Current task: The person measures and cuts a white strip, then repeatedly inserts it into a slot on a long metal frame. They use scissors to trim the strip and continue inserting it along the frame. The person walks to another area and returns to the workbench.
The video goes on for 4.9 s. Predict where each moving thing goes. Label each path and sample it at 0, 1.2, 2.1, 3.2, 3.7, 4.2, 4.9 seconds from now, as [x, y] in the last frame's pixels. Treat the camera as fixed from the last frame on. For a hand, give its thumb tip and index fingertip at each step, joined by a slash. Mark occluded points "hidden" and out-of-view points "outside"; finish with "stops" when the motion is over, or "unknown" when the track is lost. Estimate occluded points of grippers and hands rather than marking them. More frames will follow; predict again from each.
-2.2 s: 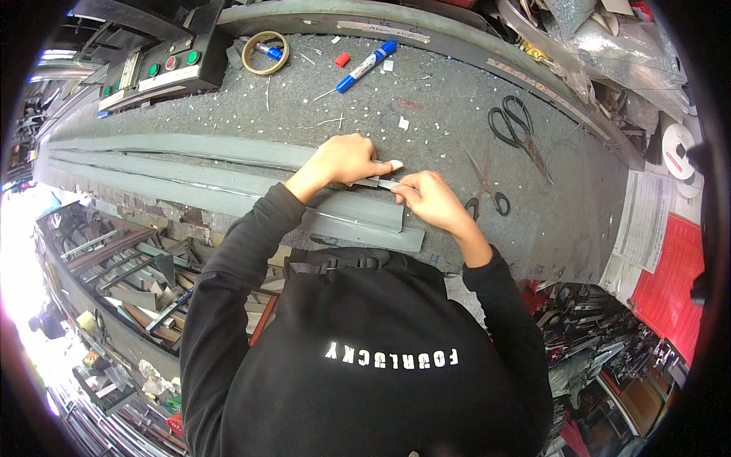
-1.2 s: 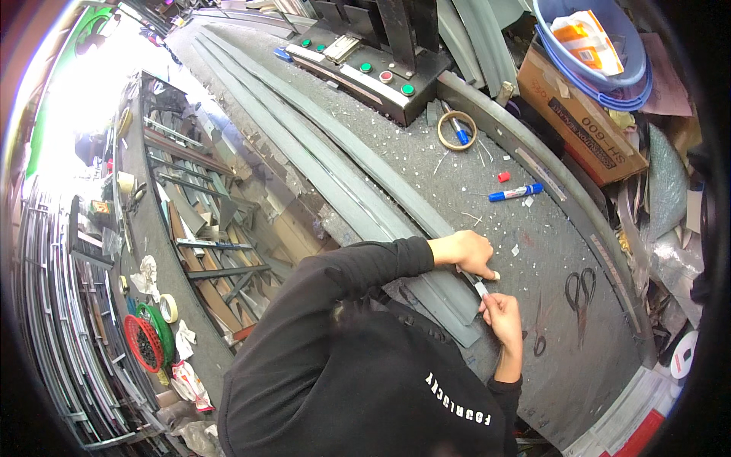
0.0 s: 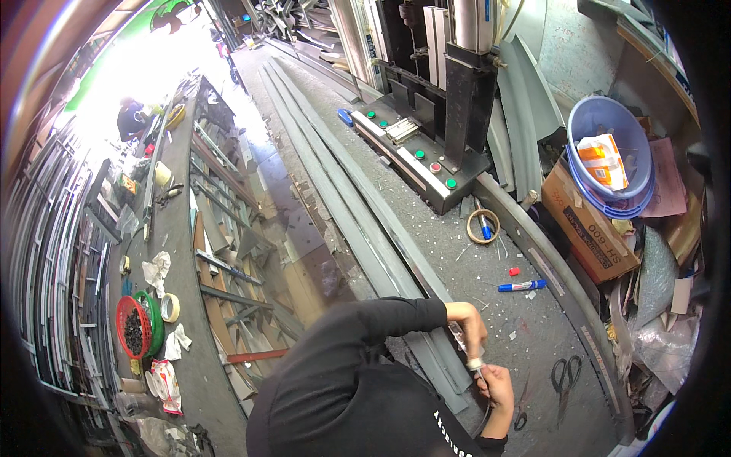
long white plastic strip: [479, 371] [468, 363] [549, 338] [477, 364] [472, 363] [473, 351] [467, 354]
long grey slotted metal profile: [375, 203] [385, 218] [523, 233] [405, 242] [407, 249] [403, 244] [407, 240]
left hand: [476, 366]/[465, 354] [454, 365]/[458, 349] [517, 281]/[542, 246] [460, 358]/[464, 346] stops
right hand: [480, 366]/[473, 378] [473, 359]/[467, 374] outside [480, 371]/[470, 383] [478, 366]/[470, 379] [475, 351]/[466, 367] [470, 352]/[461, 365]

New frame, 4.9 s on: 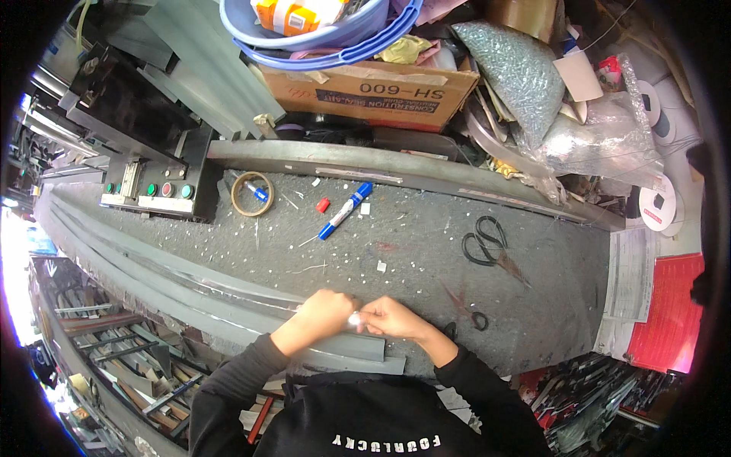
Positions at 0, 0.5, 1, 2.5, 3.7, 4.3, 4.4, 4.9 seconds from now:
long white plastic strip: [355, 320] [363, 321] [368, 311] [368, 315] [363, 318] stops
long grey slotted metal profile: [206, 278] [208, 279] [206, 275] [223, 282] stops
left hand: [355, 324]/[346, 311] [343, 324]/[344, 307] [341, 314]/[357, 296] [355, 323]/[351, 305] stops
right hand: [355, 318]/[361, 333] [367, 323]/[377, 335] [378, 319]/[382, 318] [375, 319]/[377, 323] [366, 319]/[377, 329] [369, 325]/[381, 335] stops

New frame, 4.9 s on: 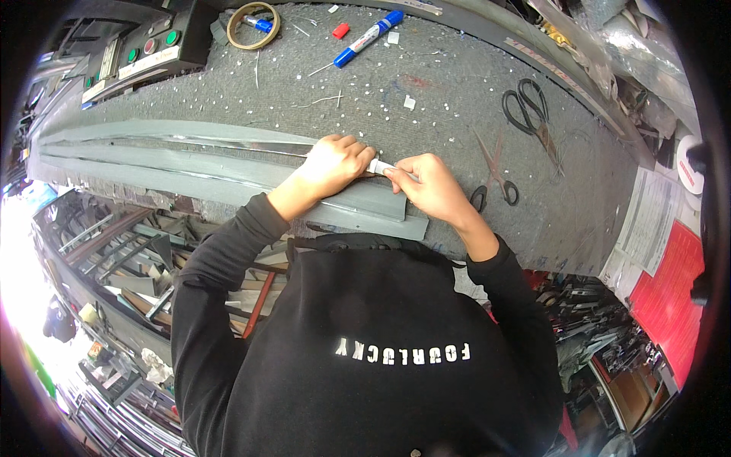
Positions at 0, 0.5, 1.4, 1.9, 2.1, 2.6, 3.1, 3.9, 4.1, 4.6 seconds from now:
long white plastic strip: [382, 167] [384, 164] [405, 155] [398, 154] [386, 146] [393, 162] [388, 152] [379, 150] [389, 154] [386, 150]
long grey slotted metal profile: [217, 134] [200, 135] [187, 124] stops
left hand: [367, 172]/[369, 152] [374, 172]/[370, 158] [379, 165]/[384, 119] [381, 158]/[387, 116] [380, 158]/[386, 117] [373, 163]/[384, 118] [377, 160]/[385, 117] [372, 161]/[383, 115] stops
right hand: [386, 173]/[397, 190] [385, 164]/[395, 181] [413, 159]/[422, 164] [401, 159]/[412, 163] [388, 150]/[400, 155] [402, 160]/[412, 169] [388, 155]/[399, 165] [383, 154]/[394, 172] [390, 156]/[403, 173] [386, 150]/[398, 163]

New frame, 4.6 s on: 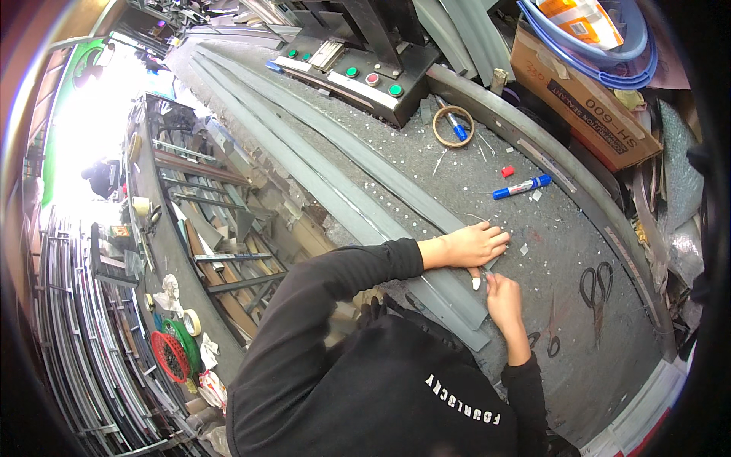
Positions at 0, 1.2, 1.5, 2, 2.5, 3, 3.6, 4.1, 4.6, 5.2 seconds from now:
long white plastic strip: [488, 273] [481, 276] [468, 287] [474, 282] [480, 283] [479, 282] [484, 294] [492, 301] [481, 303] [483, 306]
long grey slotted metal profile: [361, 158] [372, 166] [375, 164] [382, 172] [387, 177] [390, 180] [399, 186] [400, 194] [394, 202] [392, 201]
left hand: [473, 275]/[500, 246] [504, 257]/[476, 250] [504, 256]/[475, 250] [502, 256]/[477, 253] [503, 257]/[477, 254] [501, 261]/[480, 257] [507, 263]/[485, 260] [469, 299]/[477, 276] [466, 305]/[463, 287] [462, 303]/[461, 287]
right hand: [488, 273]/[489, 287] [488, 287]/[492, 291] [477, 291]/[481, 294] [477, 286]/[483, 293] [479, 292]/[484, 301] [477, 288]/[484, 298] [486, 304]/[492, 310] [502, 307]/[498, 313] [487, 311]/[485, 324] [488, 314]/[484, 324]

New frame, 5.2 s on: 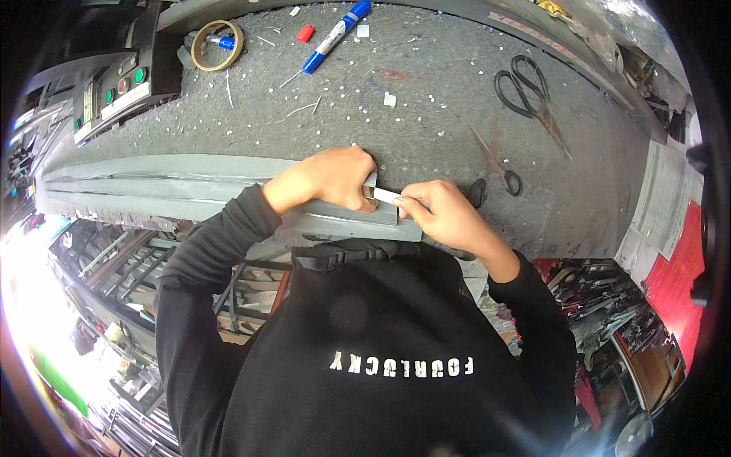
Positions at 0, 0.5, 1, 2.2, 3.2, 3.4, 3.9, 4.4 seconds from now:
long white plastic strip: [386, 197] [385, 190] [386, 196] [381, 196] [380, 191] [369, 189] [395, 186] [392, 186]
long grey slotted metal profile: [212, 170] [217, 168] [220, 169] [226, 169] [224, 168] [223, 170] [168, 166] [171, 166]
left hand: [365, 204]/[354, 186] [369, 196]/[355, 184] [365, 196]/[356, 186] [364, 200]/[354, 187] [363, 200]/[355, 187] [363, 204]/[355, 191] [385, 199]/[374, 185] [384, 200]/[374, 185]
right hand: [399, 202]/[404, 213] [397, 193]/[401, 204] [394, 200]/[409, 220] [386, 201]/[402, 222] [391, 193]/[407, 209] [376, 193]/[393, 208] [397, 184]/[413, 203] [390, 183]/[406, 205]

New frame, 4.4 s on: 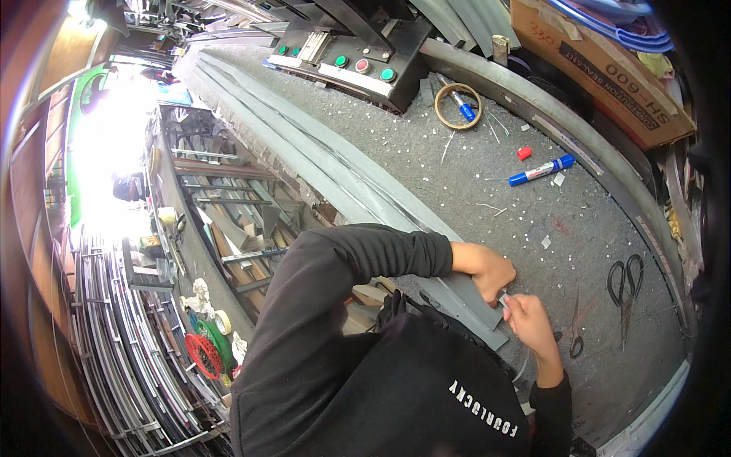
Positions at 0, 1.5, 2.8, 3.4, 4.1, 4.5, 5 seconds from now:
long white plastic strip: [505, 299] [497, 303] [494, 289] [493, 301] [491, 296] [497, 302] [493, 292]
long grey slotted metal profile: [352, 158] [371, 177] [399, 195] [406, 202] stops
right hand: [505, 297]/[504, 318] [500, 301]/[495, 322] [492, 292]/[490, 306] [498, 303]/[498, 317] [493, 302]/[490, 308] [502, 305]/[498, 322] [493, 295]/[489, 310]

